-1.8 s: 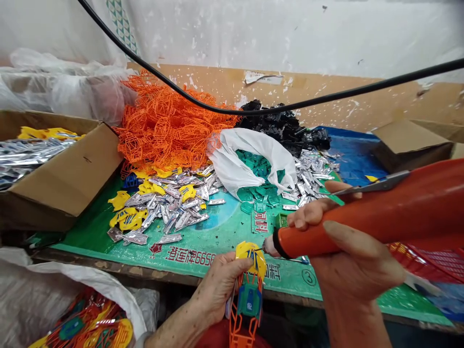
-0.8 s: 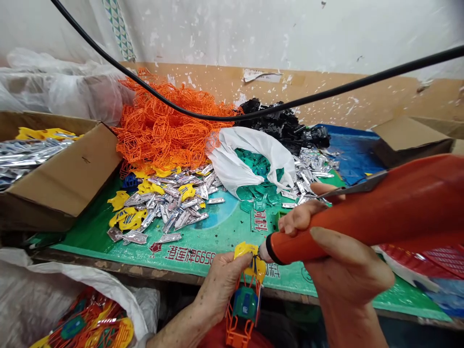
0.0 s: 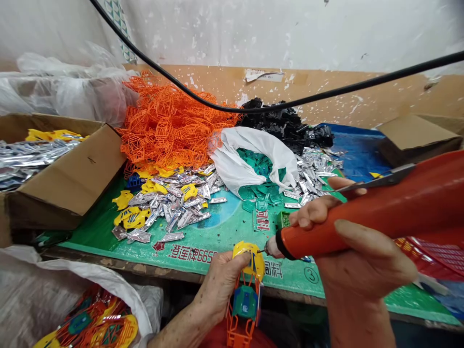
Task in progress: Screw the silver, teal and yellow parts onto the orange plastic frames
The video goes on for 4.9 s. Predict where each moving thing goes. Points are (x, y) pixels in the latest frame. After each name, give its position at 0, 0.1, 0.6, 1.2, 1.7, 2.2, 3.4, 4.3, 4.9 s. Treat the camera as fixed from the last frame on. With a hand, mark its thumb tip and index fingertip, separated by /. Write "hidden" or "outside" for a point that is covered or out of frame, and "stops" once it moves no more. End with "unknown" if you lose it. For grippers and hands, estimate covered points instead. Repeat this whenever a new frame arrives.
orange electric screwdriver: (384, 210) (382, 209) (376, 206) (404, 192) (444, 180) outside (364, 191) (440, 190) (388, 212)
orange toy car frame with yellow, teal and silver parts: (245, 296) (245, 295) (244, 291) (230, 272) (284, 255) (296, 243) (246, 278) (252, 287) (249, 285)
left hand: (252, 254)/(256, 266) (253, 254)/(256, 267) (256, 259)/(259, 273) (234, 233)/(241, 239) (283, 215)/(296, 220) (299, 213)/(310, 218) (255, 247)/(255, 258) (264, 253)/(264, 262) (260, 251)/(263, 261)
right hand: (340, 219)/(341, 187) (340, 218)/(338, 182) (344, 221)/(333, 184) (353, 203)/(352, 170) (383, 182)/(387, 162) (437, 178)/(446, 173) (326, 191)/(331, 193) (370, 193)/(387, 178) (341, 219)/(349, 192)

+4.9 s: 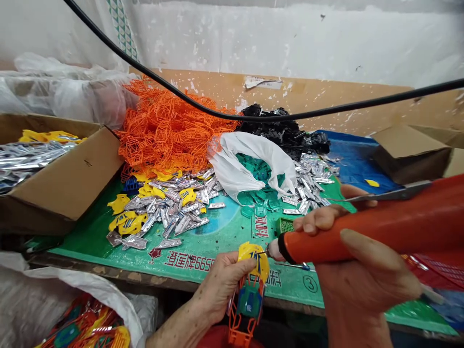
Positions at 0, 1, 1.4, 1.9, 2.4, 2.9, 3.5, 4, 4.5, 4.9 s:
orange electric screwdriver: (388, 224) (373, 235) (377, 237) (400, 222) (402, 213) (392, 210) (395, 208) (398, 216) (394, 215) (410, 217)
orange toy car frame with yellow, teal and silver parts: (248, 295) (246, 295) (245, 301) (244, 298) (240, 293) (240, 290) (239, 289) (241, 289) (242, 287) (243, 283)
left hand: (259, 259)/(262, 269) (259, 260)/(259, 273) (257, 262)/(260, 272) (255, 258)/(255, 271) (239, 253)/(253, 249) (237, 247)/(253, 243) (238, 246)/(249, 243) (237, 246)/(251, 245) (237, 245)/(247, 246) (242, 245)/(246, 253)
right hand: (341, 230)/(349, 203) (300, 234)/(319, 202) (297, 235)/(314, 206) (331, 228)/(341, 194) (347, 225)/(350, 192) (334, 218)/(338, 187) (332, 218)/(341, 193) (326, 223)/(336, 191) (326, 220)/(341, 194) (337, 221)/(351, 191)

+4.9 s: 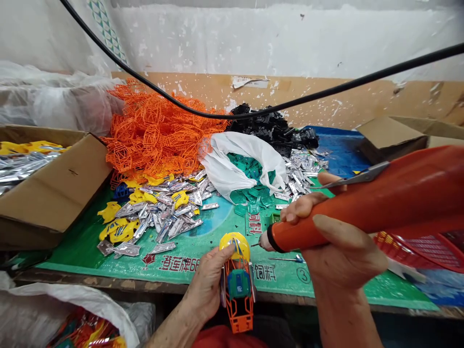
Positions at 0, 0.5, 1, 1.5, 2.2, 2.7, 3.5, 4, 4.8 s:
orange electric screwdriver: (377, 203) (383, 205) (375, 207) (381, 209) (371, 210) (383, 205) (354, 209) (353, 217) (351, 228)
left hand: (235, 244)/(239, 251) (230, 241)/(250, 241) (233, 241)/(251, 243) (233, 245)/(245, 244) (234, 246)/(249, 247) (242, 249)/(245, 256) (245, 249)/(247, 258) (247, 251)/(249, 259) (244, 254)/(246, 266)
right hand: (315, 213)/(327, 183) (314, 217)/(327, 192) (308, 220)/(319, 191) (311, 222)/(322, 186) (305, 222)/(315, 192) (329, 213)/(339, 173) (287, 220)/(304, 180) (281, 225)/(299, 195) (269, 235)/(284, 206)

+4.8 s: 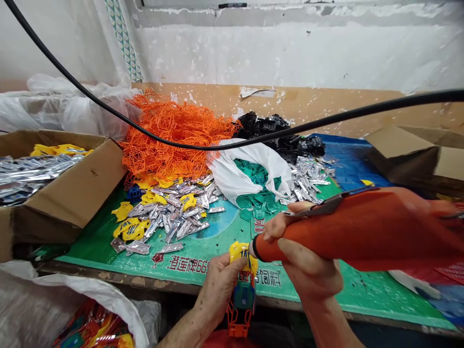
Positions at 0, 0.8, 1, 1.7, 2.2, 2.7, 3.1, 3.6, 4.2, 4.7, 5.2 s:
orange electric screwdriver: (355, 232) (401, 196) (378, 197) (352, 200) (348, 202) (389, 191) (368, 209) (343, 215) (340, 220) (328, 221) (338, 220)
orange toy car frame with yellow, teal and silver parts: (242, 290) (241, 282) (241, 275) (239, 277) (240, 278) (243, 277) (244, 276) (244, 278) (242, 277) (239, 276) (239, 275)
left hand: (250, 256)/(252, 268) (246, 256)/(248, 259) (244, 251)/(247, 255) (245, 250)/(244, 256) (245, 251)/(246, 256) (245, 249)/(246, 253) (245, 246)/(246, 250) (245, 246)/(246, 248) (244, 246)/(244, 251) stops
right hand: (277, 236)/(291, 210) (335, 199)/(354, 180) (334, 200)/(349, 191) (318, 203)/(323, 203) (315, 202)/(324, 202) (338, 193)/(350, 186) (305, 221)/(318, 188) (286, 223)/(299, 191) (281, 225)/(289, 202) (270, 228)/(280, 204) (279, 224)/(294, 192)

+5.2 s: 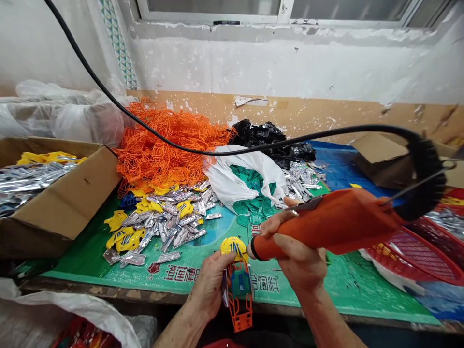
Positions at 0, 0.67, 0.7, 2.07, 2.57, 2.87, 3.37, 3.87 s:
orange electric screwdriver: (330, 225) (353, 203) (353, 203) (340, 202) (372, 218) (341, 216) (321, 216) (315, 222)
orange toy car frame with yellow, teal and silver parts: (238, 282) (238, 291) (238, 291) (240, 290) (246, 285) (246, 289) stops
left hand: (240, 250)/(242, 254) (243, 262)/(242, 266) (243, 262)/(242, 266) (240, 257)/(244, 258) (241, 253)/(245, 261) (244, 256)/(245, 261) (245, 256)/(244, 263) (244, 259)/(245, 268)
right hand: (276, 230)/(290, 198) (320, 206)/(325, 205) (319, 206)/(325, 205) (312, 202)/(318, 203) (319, 229)/(328, 194) (288, 228)/(300, 196) (276, 226)/(288, 195) (268, 232)/(279, 198)

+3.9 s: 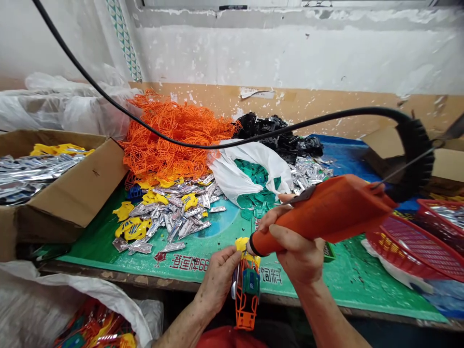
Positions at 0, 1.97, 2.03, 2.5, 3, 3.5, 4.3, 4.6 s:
orange electric screwdriver: (323, 215) (356, 161) stops
orange toy car frame with yellow, teal and silver parts: (247, 282) (252, 299) (250, 302) (257, 299) (242, 277) (228, 258) (218, 268) (236, 274)
left hand: (247, 251)/(248, 260) (252, 266)/(249, 272) (252, 267)/(249, 275) (251, 271)/(248, 273) unknown
right hand: (273, 224)/(285, 191) (317, 216)/(337, 198) (304, 233)/(311, 218) (275, 269)/(270, 260) unknown

